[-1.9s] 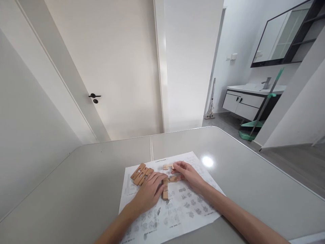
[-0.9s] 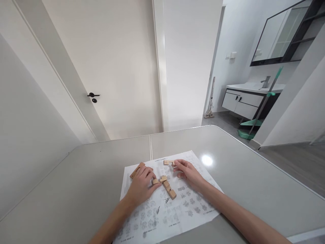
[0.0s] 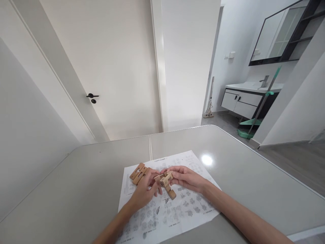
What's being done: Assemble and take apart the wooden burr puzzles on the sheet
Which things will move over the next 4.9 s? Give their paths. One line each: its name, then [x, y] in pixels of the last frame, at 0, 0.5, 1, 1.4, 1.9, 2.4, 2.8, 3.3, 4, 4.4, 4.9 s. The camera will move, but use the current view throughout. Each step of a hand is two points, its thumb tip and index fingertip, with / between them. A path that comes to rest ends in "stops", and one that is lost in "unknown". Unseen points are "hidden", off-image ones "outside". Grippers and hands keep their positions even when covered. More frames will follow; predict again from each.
light notched wooden block: [167, 178] [167, 171] [162, 174] [159, 176] [160, 175] [161, 176] [161, 179] [161, 175] [162, 175] [162, 175] [157, 171]
left hand: [160, 180]/[162, 178] [162, 179]/[164, 172] [164, 185]/[162, 166] [165, 184]/[162, 170] [164, 184]/[162, 171] [155, 173]/[161, 170] [155, 172]/[161, 173] [163, 183]/[161, 169] [165, 187]/[162, 170] [166, 188]/[162, 170] [162, 179]/[158, 169]
right hand: [173, 173]/[164, 174] [174, 167]/[168, 167] [168, 174]/[166, 171] [166, 177]/[165, 173] [167, 178]/[164, 174] [167, 179]/[165, 175] [166, 182]/[164, 177] [167, 178]/[166, 174] [168, 178]/[167, 175] [168, 177]/[168, 174] [168, 175]/[168, 173]

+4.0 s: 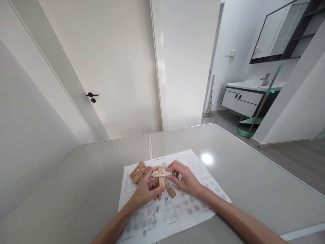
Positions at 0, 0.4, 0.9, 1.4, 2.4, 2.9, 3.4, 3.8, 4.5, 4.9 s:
light notched wooden block: [161, 174] [162, 174] [157, 170] [156, 168] [155, 167] [154, 167] [156, 168] [157, 170] hidden hidden
chunky wooden burr puzzle: [161, 179] [162, 179] [158, 174] [157, 173] [156, 171] [156, 171] [158, 173] stops
tan notched wooden block: [170, 190] [170, 190] [170, 190] [168, 186] [168, 169] [166, 170] [164, 172] [164, 173] hidden hidden
left hand: [164, 186]/[161, 169] [165, 187]/[162, 169] [161, 178]/[158, 168] [161, 176]/[157, 167] [160, 175]/[156, 166] [160, 175]/[154, 164] [162, 179]/[155, 164] [163, 180]/[158, 165] [166, 183]/[161, 167] [165, 182]/[161, 166]
right hand: [168, 177]/[166, 173] [168, 176]/[167, 173] [167, 174]/[167, 172] [167, 191]/[170, 187] [170, 166]/[167, 167] [169, 174]/[164, 168] [168, 175]/[164, 170] [169, 175]/[161, 171] [169, 177]/[160, 173] [169, 178]/[160, 174]

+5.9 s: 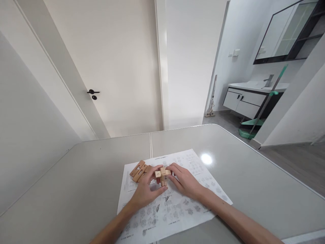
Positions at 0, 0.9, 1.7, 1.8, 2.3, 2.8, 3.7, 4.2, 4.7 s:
chunky wooden burr puzzle: [163, 176] [162, 178] [162, 177] [162, 177] [162, 177] [163, 175] [188, 150] stops
flat wooden piece with notched slot: [137, 168] [137, 168] [137, 168] [137, 168] [137, 168] [137, 168] [139, 166] [141, 167] [146, 170]
flat wooden piece with straight slot: [140, 173] [140, 173] [140, 173] [140, 173] [140, 173] [140, 173] [142, 171] [145, 172] [149, 175]
flat wooden piece with notched slot: [147, 171] [147, 171] [147, 171] [147, 171] [147, 171] [147, 171] [147, 171] [146, 178] [150, 183]
left hand: [166, 186]/[164, 167] [165, 187]/[165, 168] [164, 186]/[164, 168] [164, 186]/[164, 168] [164, 186]/[164, 168] [164, 188]/[161, 164] [137, 165]/[138, 160] [143, 167]/[142, 163] [145, 168]/[142, 173]
right hand: [170, 175]/[166, 174] [168, 175]/[173, 184] [167, 175]/[173, 184] [167, 175]/[173, 185] [167, 175]/[173, 184] [169, 171]/[170, 180] [191, 151]/[192, 153] [189, 152]/[192, 150] [175, 169]/[172, 169]

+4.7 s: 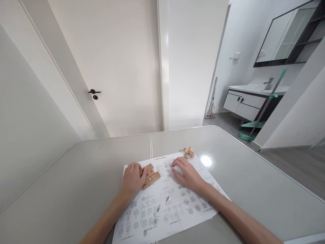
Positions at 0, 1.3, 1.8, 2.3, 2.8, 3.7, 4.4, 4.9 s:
flat wooden piece with notched slot: [146, 169] [154, 170] [154, 169] [153, 170] [154, 170] [151, 167] stops
flat wooden piece with straight slot: [149, 175] [155, 182] stops
flat wooden piece with notched slot: [151, 180] [159, 191] [159, 191] [159, 191] [159, 191] [161, 187] [159, 189] [155, 191]
left hand: [145, 168]/[141, 173] [154, 169]/[153, 178] [153, 169]/[153, 178] [153, 169]/[152, 178] [153, 169]/[152, 178] [148, 167]/[152, 171] stops
right hand: [175, 169]/[172, 169] [166, 195]/[167, 187] [166, 195]/[166, 187] [166, 195]/[167, 187] [165, 195]/[168, 188] [168, 188]/[168, 185] [165, 189]/[163, 184] [162, 191]/[155, 184]

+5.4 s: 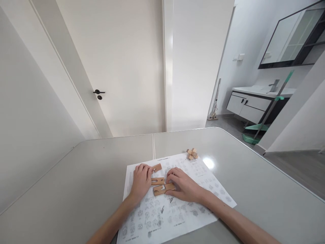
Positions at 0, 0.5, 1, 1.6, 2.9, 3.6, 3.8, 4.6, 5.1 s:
flat wooden piece with straight slot: [157, 181] [157, 181] [158, 178] [157, 169] [161, 163] [163, 165] [163, 166] [170, 171] [171, 172]
flat wooden piece with notched slot: [164, 189] [165, 190] [165, 188] [165, 171] [166, 172] [165, 175] [166, 175] [166, 168] [167, 168]
left hand: [151, 168]/[153, 174] [154, 172]/[153, 174] [158, 176]/[153, 179] [156, 167]/[161, 165] [157, 172]/[161, 161] [156, 171]/[164, 166] [157, 172]/[164, 167] [162, 180]/[170, 176] [162, 180]/[169, 179]
right hand: [167, 194]/[169, 186] [168, 194]/[171, 187] [168, 191]/[172, 189] [172, 170]/[170, 176] [167, 174]/[164, 179] [166, 181]/[168, 188] [166, 181]/[168, 188] [166, 179]/[168, 186] [167, 179]/[176, 194]

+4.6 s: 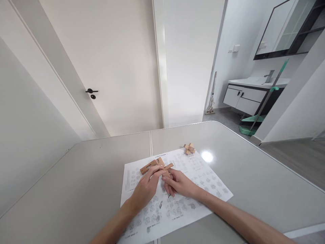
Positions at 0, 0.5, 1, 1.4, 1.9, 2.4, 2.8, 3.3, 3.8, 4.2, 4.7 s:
flat wooden piece with notched slot: [148, 167] [148, 167] [148, 167] [148, 167] [148, 167] [147, 169] [147, 168] [144, 160] [154, 167] [159, 170] [159, 172]
flat wooden piece with straight slot: [166, 167] [167, 169] [168, 169] [168, 170] [171, 162] [169, 166] [168, 167] [167, 168] [164, 170] hidden hidden
flat wooden piece with notched slot: [162, 165] [163, 165] [163, 165] [163, 165] [169, 158] [166, 161] [165, 163] [163, 164] [161, 170] [164, 174] [164, 175]
left hand: [158, 177]/[166, 173] [158, 177]/[165, 176] [159, 178]/[166, 176] [159, 178]/[165, 177] [150, 170]/[153, 164] [150, 170]/[143, 172] [150, 170]/[143, 174] [144, 161]/[141, 166] [152, 166]/[148, 170] [157, 169]/[154, 174] [157, 171]/[154, 175]
right hand: [162, 176]/[165, 183] [163, 176]/[172, 190] [163, 176]/[174, 193] [163, 177]/[173, 194] [168, 166]/[174, 178] [167, 170]/[174, 180] [167, 172]/[174, 182] [168, 172]/[174, 181] [168, 173]/[171, 179] [167, 177]/[170, 182] [166, 178]/[169, 184]

